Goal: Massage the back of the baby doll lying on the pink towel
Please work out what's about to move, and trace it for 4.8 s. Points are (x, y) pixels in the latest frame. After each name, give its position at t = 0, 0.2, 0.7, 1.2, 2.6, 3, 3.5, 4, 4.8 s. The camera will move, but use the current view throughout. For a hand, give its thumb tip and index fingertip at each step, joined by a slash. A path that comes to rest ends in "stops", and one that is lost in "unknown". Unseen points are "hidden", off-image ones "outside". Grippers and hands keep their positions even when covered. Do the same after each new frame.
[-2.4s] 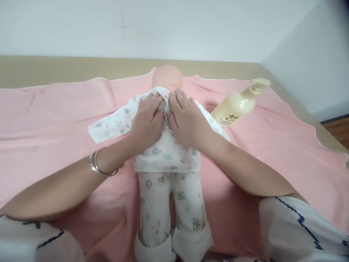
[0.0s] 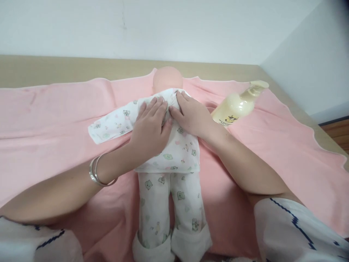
left hand: (168, 118)/(169, 103) (163, 111)/(168, 101) (167, 114)/(164, 124) (161, 104)/(160, 115) (162, 108)/(160, 100) (161, 110)/(160, 110) (162, 109)/(162, 113) (167, 118)/(166, 116) (168, 119)/(167, 106)
right hand: (170, 107)/(176, 92) (171, 108)/(173, 98) (171, 109)/(173, 97) (170, 113)/(170, 111) (170, 109)/(173, 98) (171, 110)/(173, 104) (171, 114)/(173, 112) (172, 107)/(173, 107) (171, 106)/(173, 101)

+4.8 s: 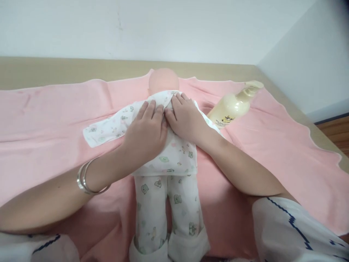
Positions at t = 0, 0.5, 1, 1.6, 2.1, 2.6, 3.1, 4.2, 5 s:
left hand: (164, 120)/(163, 107) (159, 108)/(156, 100) (157, 109)/(156, 101) (159, 114)/(157, 107) (159, 110)/(157, 101) (158, 109)/(162, 117) (160, 114)/(160, 113) (158, 109)/(155, 103) (156, 109)/(158, 105)
right hand: (167, 107)/(170, 102) (164, 116)/(166, 105) (166, 114)/(168, 103) (167, 112)/(168, 103) (169, 115)/(170, 113) (167, 115)/(169, 117) (169, 106)/(173, 112) (169, 107)/(173, 108) (166, 113)/(157, 96)

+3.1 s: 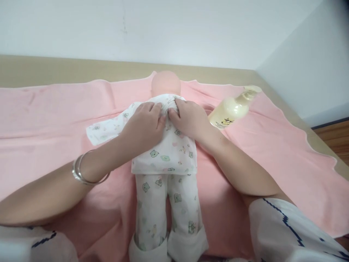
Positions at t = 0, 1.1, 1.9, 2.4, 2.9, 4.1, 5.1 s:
left hand: (162, 114)/(162, 114) (161, 110)/(157, 105) (159, 110)/(160, 106) (159, 110)/(162, 105) (158, 111)/(162, 105) (227, 113)/(228, 119) (184, 55)/(207, 82)
right hand: (171, 108)/(174, 114) (171, 108)/(174, 110) (169, 114)/(160, 97) (170, 116)/(164, 93) (168, 118)/(162, 100) (348, 32)/outside (209, 75)/(210, 90)

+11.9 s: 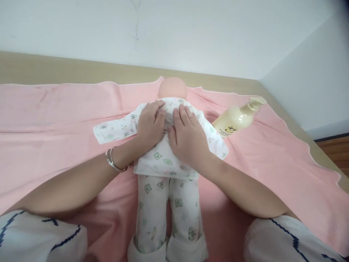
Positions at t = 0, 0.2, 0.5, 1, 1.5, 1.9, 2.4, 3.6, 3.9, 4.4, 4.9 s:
left hand: (161, 109)/(167, 104) (160, 108)/(166, 106) (160, 109)/(166, 105) (159, 109)/(165, 105) (158, 109)/(165, 105) (159, 108)/(166, 105) (163, 111)/(165, 104) (172, 129)/(175, 113) (164, 112)/(161, 100) (171, 125)/(174, 113) (167, 120)/(170, 107)
right hand: (170, 127)/(171, 110) (165, 132)/(160, 116) (173, 117)/(175, 101) (170, 120)/(166, 105) (166, 131)/(158, 119) (162, 138)/(161, 118) (174, 115)/(180, 99) (175, 115)/(176, 103) (171, 129)/(177, 110) (178, 109)/(176, 112) (175, 118)/(176, 113)

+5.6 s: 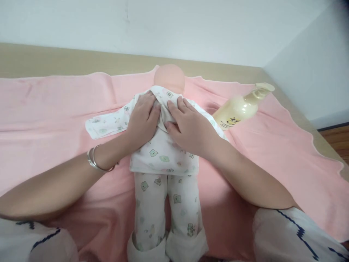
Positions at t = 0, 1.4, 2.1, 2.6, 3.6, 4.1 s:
left hand: (158, 104)/(165, 99) (165, 117)/(169, 106) (166, 112)/(164, 98) (165, 100)/(169, 106) (165, 114)/(168, 101) (165, 103)/(165, 102)
right hand: (167, 122)/(167, 102) (171, 108)/(178, 97) (170, 108)/(178, 96) (168, 117)/(171, 99) (174, 108)/(175, 105) (170, 109)/(171, 102)

